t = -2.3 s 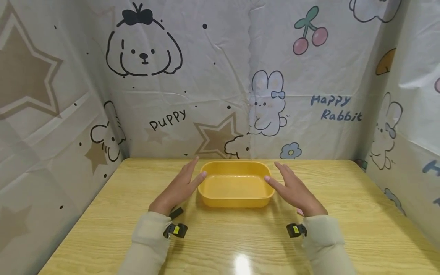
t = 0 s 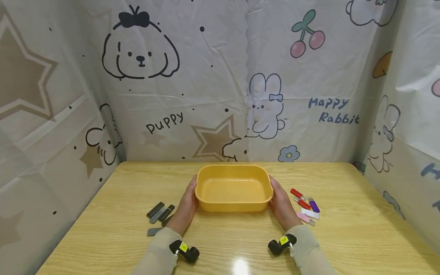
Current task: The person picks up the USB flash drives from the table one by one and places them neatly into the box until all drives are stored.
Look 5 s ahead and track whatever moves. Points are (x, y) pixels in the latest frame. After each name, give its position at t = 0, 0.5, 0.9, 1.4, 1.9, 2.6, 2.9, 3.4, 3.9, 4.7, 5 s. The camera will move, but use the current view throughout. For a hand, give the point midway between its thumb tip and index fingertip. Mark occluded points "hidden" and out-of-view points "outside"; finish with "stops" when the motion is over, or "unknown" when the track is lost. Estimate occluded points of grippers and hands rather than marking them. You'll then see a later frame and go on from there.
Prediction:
yellow plastic box: (234, 188) (233, 188) (233, 190) (232, 192) (232, 195) (232, 199) stops
left hand: (193, 176) (193, 177) (193, 177) (193, 179) (192, 180) (191, 184) (189, 180) (165, 163) (161, 181) (153, 205) (153, 204)
right hand: (263, 176) (262, 176) (261, 178) (259, 180) stops

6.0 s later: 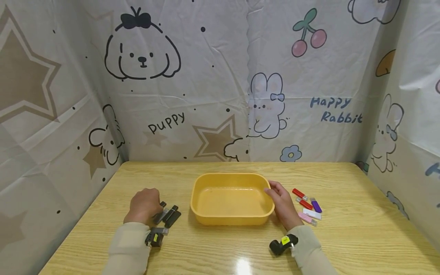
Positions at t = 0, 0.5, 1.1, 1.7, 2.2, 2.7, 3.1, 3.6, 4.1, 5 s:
yellow plastic box: (232, 199) (232, 198) (232, 199) (232, 200) (231, 202) (231, 203) (231, 204) (231, 206) (232, 208) (232, 211)
black USB flash drive: (162, 205) (162, 205) (163, 202) (158, 202) (155, 201) (169, 185) (194, 181) (205, 190) (206, 197) (209, 200)
left hand: (156, 207) (157, 207) (157, 203) (155, 200) (151, 199) (168, 184) (192, 180) (203, 189) (205, 195) (206, 198)

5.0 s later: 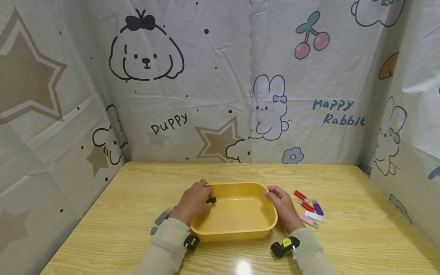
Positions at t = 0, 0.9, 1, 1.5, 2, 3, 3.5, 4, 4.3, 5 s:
left hand: (207, 199) (210, 198) (210, 198) (211, 198) (213, 196) (213, 196) (217, 192) (215, 183) (201, 177) (174, 195)

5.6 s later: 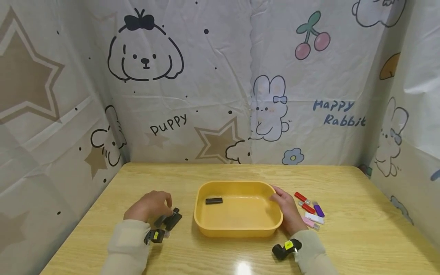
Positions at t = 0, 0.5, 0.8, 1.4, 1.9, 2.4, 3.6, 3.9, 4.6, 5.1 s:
black USB flash drive with silver band: (172, 215) (172, 215) (173, 212) (176, 212) (176, 213) (176, 213) (176, 207) (174, 204) (180, 193) (192, 191)
left hand: (169, 207) (168, 211) (168, 211) (169, 212) (171, 212) (171, 212) (170, 207) (168, 205) (175, 195) (188, 192)

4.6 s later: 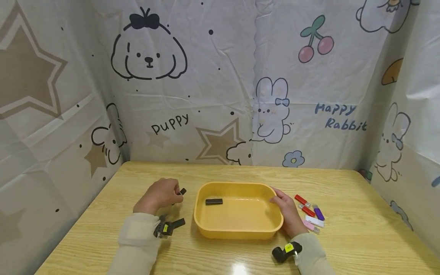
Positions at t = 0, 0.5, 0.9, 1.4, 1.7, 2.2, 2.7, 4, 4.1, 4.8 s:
black USB flash drive with silver band: (181, 192) (193, 191) (200, 192) (203, 194) (206, 195) (210, 199) (214, 203) (214, 210) stops
left hand: (175, 195) (189, 192) (195, 193) (199, 194) (202, 195) (207, 198) (210, 203) (209, 209) stops

